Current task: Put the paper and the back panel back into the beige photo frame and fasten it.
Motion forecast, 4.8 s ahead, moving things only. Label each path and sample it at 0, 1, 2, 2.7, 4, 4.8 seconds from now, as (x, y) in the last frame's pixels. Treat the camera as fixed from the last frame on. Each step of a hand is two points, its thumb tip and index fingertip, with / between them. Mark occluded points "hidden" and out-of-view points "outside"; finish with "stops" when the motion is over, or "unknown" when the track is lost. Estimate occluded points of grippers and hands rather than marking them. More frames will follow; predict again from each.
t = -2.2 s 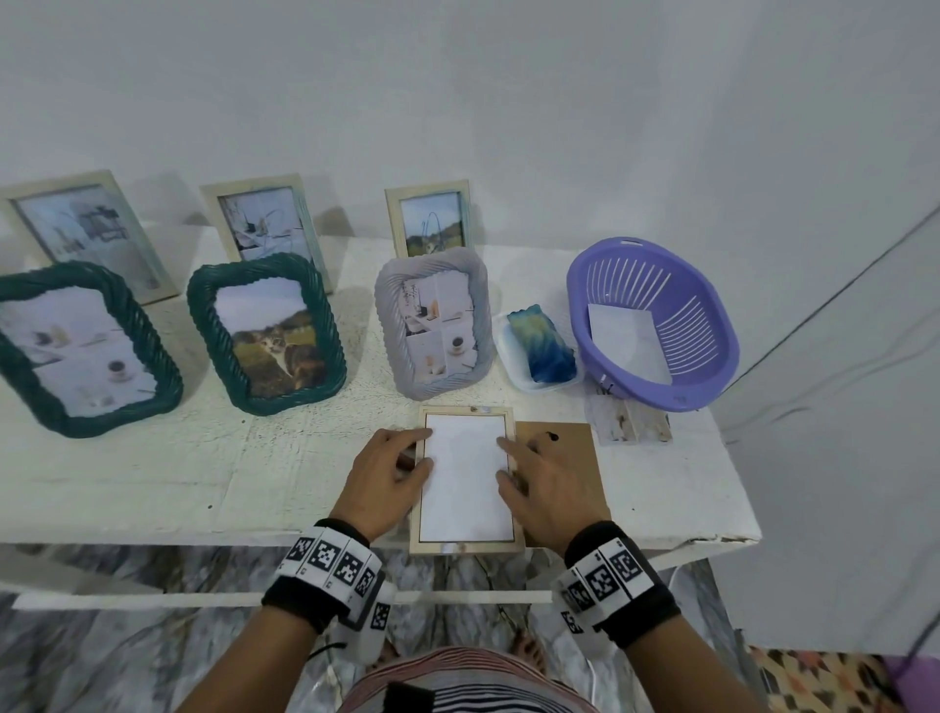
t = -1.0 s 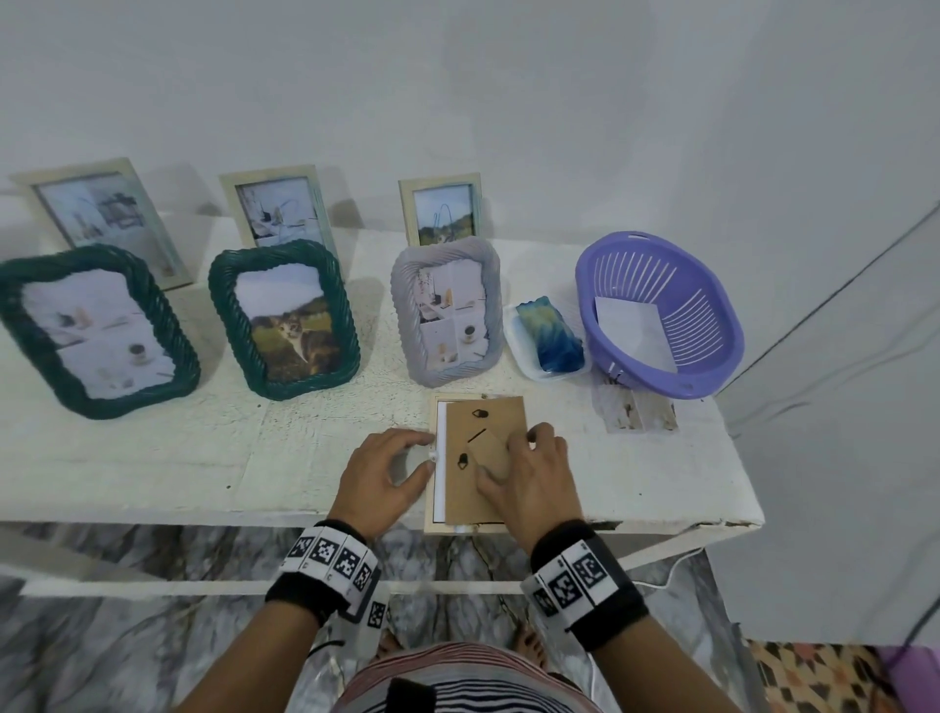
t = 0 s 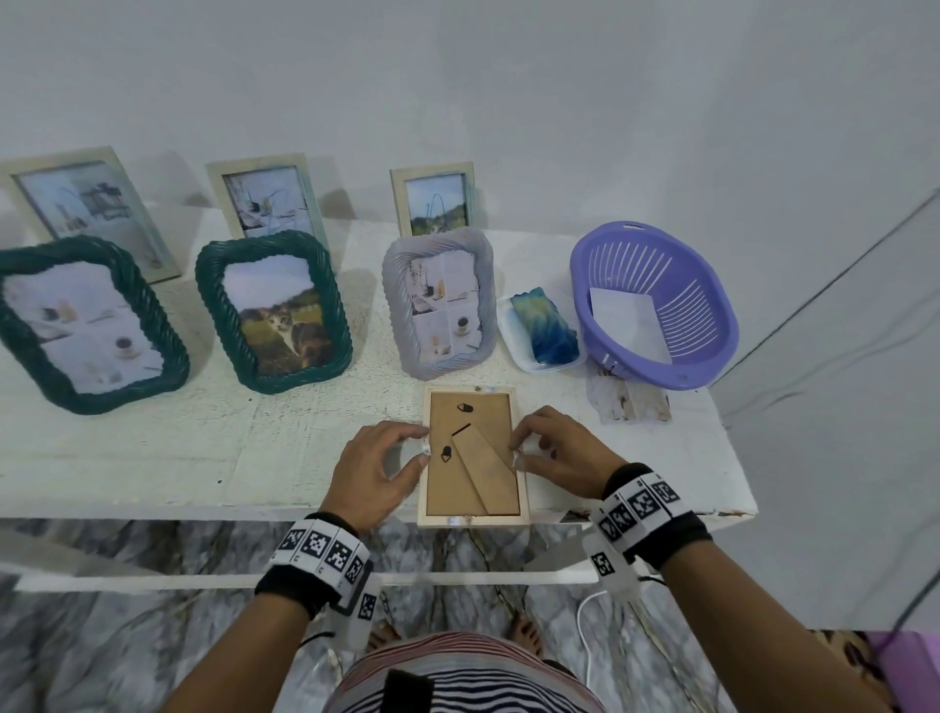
beige photo frame with still-life collage: (473, 456) (473, 456) (472, 458) (472, 457) (461, 451) (515, 448)
left hand: (425, 455)/(429, 432) (426, 455)/(438, 442) (427, 456)/(436, 433) (428, 454)/(436, 434) (414, 411)/(419, 406) (454, 417)/(453, 395)
right hand: (514, 464)/(513, 452) (504, 435)/(503, 408) (507, 428)/(493, 387) (514, 431)/(480, 398) (451, 490)/(477, 424) (555, 429)/(546, 412)

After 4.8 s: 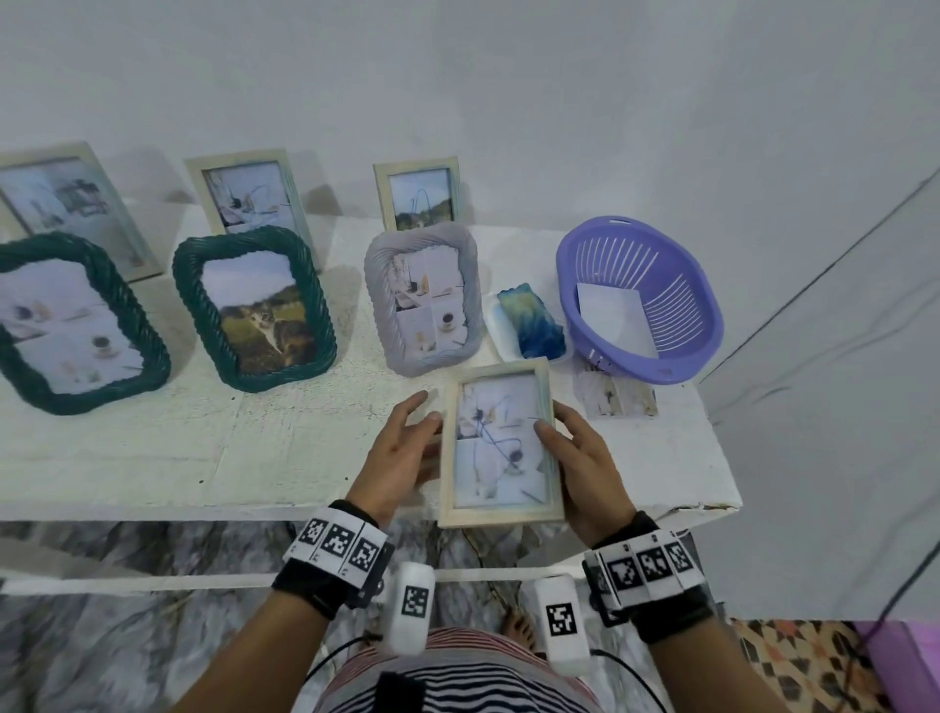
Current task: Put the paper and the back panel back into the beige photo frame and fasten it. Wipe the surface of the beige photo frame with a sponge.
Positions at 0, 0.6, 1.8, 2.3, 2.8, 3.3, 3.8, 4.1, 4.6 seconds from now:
beige photo frame with still-life collage: (499, 444) (437, 426) (425, 418) (429, 417) stops
blue-green sponge: (530, 322) (528, 312) (496, 349) (445, 386) (446, 385) (419, 382) (414, 390) (430, 386) (438, 391)
left hand: (437, 414)/(437, 392) (387, 389)/(384, 351) (380, 381)/(376, 344) (393, 382)/(384, 340) (389, 378)/(381, 336) stops
right hand: (539, 424)/(530, 408) (512, 347)/(511, 323) (500, 371)/(484, 334) (445, 413)/(436, 411) (455, 414)/(437, 403) (431, 406)/(416, 404) (426, 416)/(412, 407) (453, 418)/(430, 401) (458, 418)/(431, 404)

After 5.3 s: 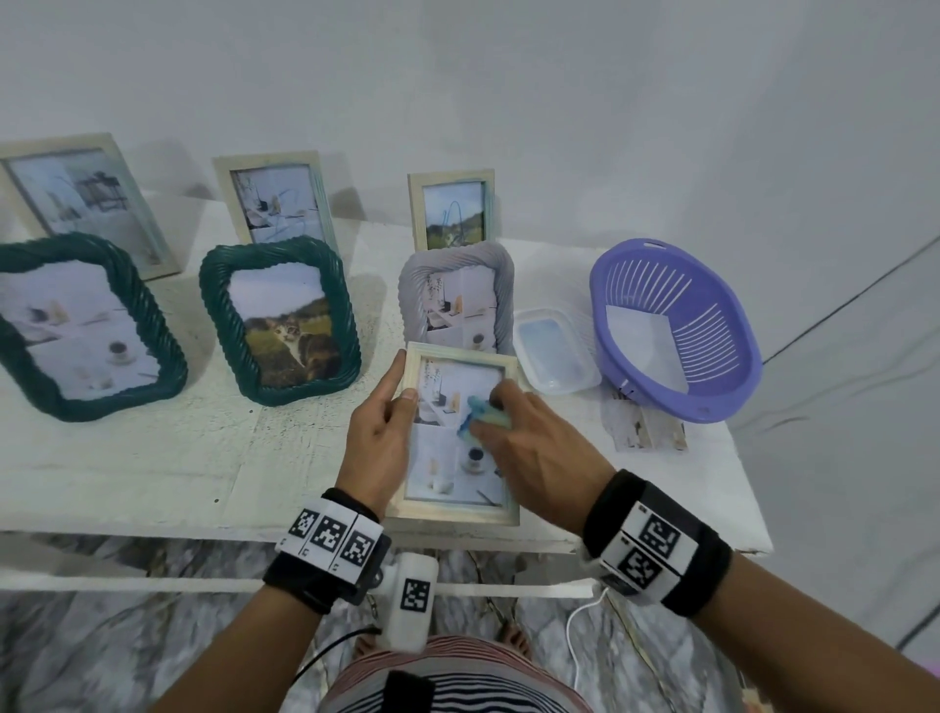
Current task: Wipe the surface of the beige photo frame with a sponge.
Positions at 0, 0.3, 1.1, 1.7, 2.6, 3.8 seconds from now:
blue-green sponge: (483, 418) (492, 422) (481, 444) (451, 387) (492, 378) (541, 333)
left hand: (408, 391)/(403, 347) (411, 390)/(405, 345) (416, 385)/(415, 342) (417, 381)/(417, 338) (414, 383)/(411, 340) (388, 383)/(383, 342)
right hand: (504, 455)/(486, 443) (519, 452)/(501, 445) (505, 465)/(475, 457) (466, 423)/(446, 410) (514, 413)/(491, 397) (551, 359)/(547, 338)

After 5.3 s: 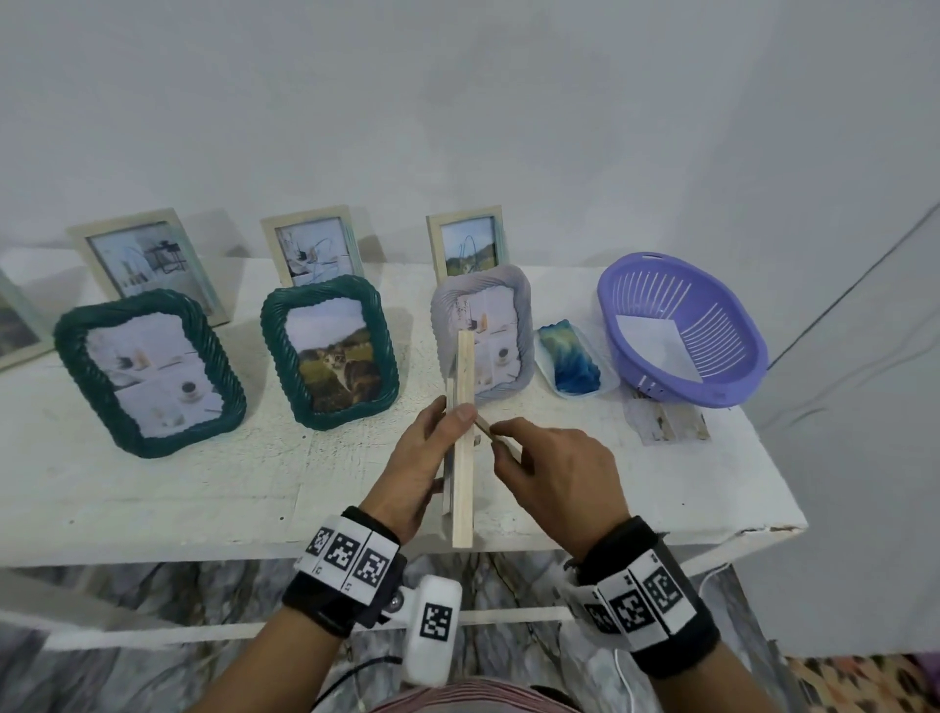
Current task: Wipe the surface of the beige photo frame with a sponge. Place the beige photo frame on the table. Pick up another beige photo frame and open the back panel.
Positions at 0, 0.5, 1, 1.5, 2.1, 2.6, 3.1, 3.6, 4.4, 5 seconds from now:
beige photo frame with still-life collage: (463, 438) (491, 451) (284, 478) outside outside outside stops
beige photo frame with scribbled glass: (15, 323) (15, 323) (15, 323) (15, 323) (15, 323) (15, 323) outside outside (318, 340) (455, 440)
cat photo with white back: hidden outside outside outside outside outside outside outside (297, 334) hidden
left hand: (472, 410)/(478, 407) (398, 381)/(463, 412) (127, 422)/(233, 429) outside outside outside outside outside (195, 274)/(190, 241) (485, 454)/(416, 353)
right hand: (497, 443)/(495, 439) (556, 397)/(505, 423) (325, 413)/(321, 437) outside outside outside outside outside (346, 281)/(341, 250) (488, 373)/(447, 372)

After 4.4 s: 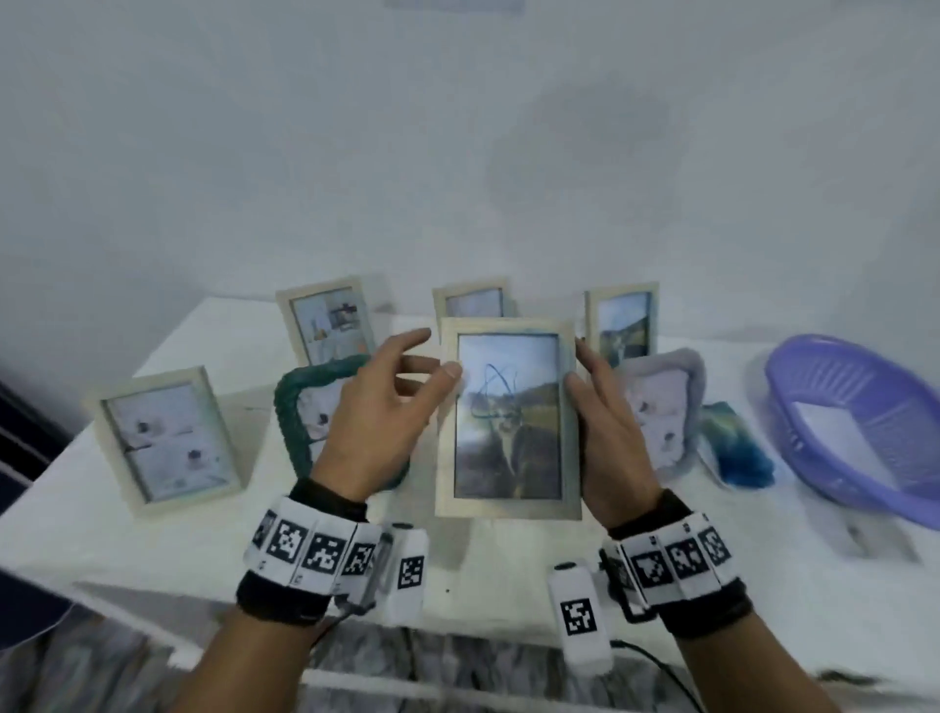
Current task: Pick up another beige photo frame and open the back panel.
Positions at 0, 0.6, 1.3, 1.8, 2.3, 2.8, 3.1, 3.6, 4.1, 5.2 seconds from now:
beige photo frame with scribbled glass: (508, 418) (673, 551) (647, 573) (646, 587) (646, 587) (649, 589) (650, 590) (650, 592) (645, 591) (656, 594)
left hand: (456, 366)/(436, 329) (770, 594)/(644, 454) (605, 553)/(603, 545) (607, 557)/(599, 561) (604, 559)/(597, 562) (613, 573)/(599, 567) (613, 554)/(593, 573) (608, 557)/(592, 561) (605, 567)/(593, 548) (603, 573)/(594, 544)
right hand: (572, 373)/(565, 341) (718, 482)/(662, 471) (708, 580)/(692, 561) (682, 601)/(690, 594) (688, 605)/(700, 601) (705, 607)/(691, 561) (707, 607)/(692, 548) (698, 571)/(685, 538) (638, 514)/(653, 496) (678, 677)/(686, 664)

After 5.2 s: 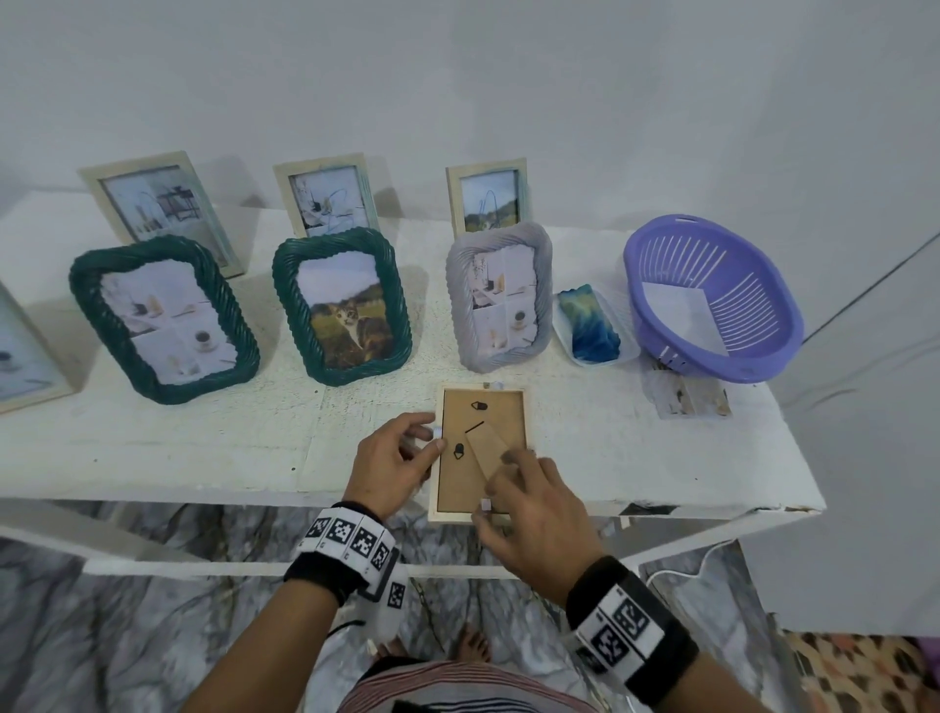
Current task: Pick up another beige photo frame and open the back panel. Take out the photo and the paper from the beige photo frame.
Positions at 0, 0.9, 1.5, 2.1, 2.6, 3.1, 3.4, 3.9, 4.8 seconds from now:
beige photo frame with scribbled glass: (482, 453) (481, 455) (474, 456) (484, 454) (479, 453) (478, 454) (479, 455) (465, 506) (465, 506)
brown back panel with stand: (482, 451) (481, 454) (499, 437) (575, 457) (584, 459) stops
cat photo with white back: hidden hidden (471, 463) (471, 463) (478, 458) (475, 455) (472, 449) (428, 413) (687, 357)
left hand: (441, 441)/(436, 417) (440, 441)/(437, 416) (434, 440)/(437, 420) (433, 441)/(436, 419) (433, 441)/(437, 421) (434, 442)/(437, 420) (434, 434)/(439, 419) (436, 415)/(428, 387) (569, 377)/(584, 388)
right hand: (482, 514)/(496, 505) (482, 519)/(482, 488) (496, 460)/(525, 437) (576, 480)/(605, 451) (446, 503)/(471, 408) (442, 500)/(480, 400) (448, 480)/(479, 388) (486, 419)/(508, 359) (692, 387)/(704, 335)

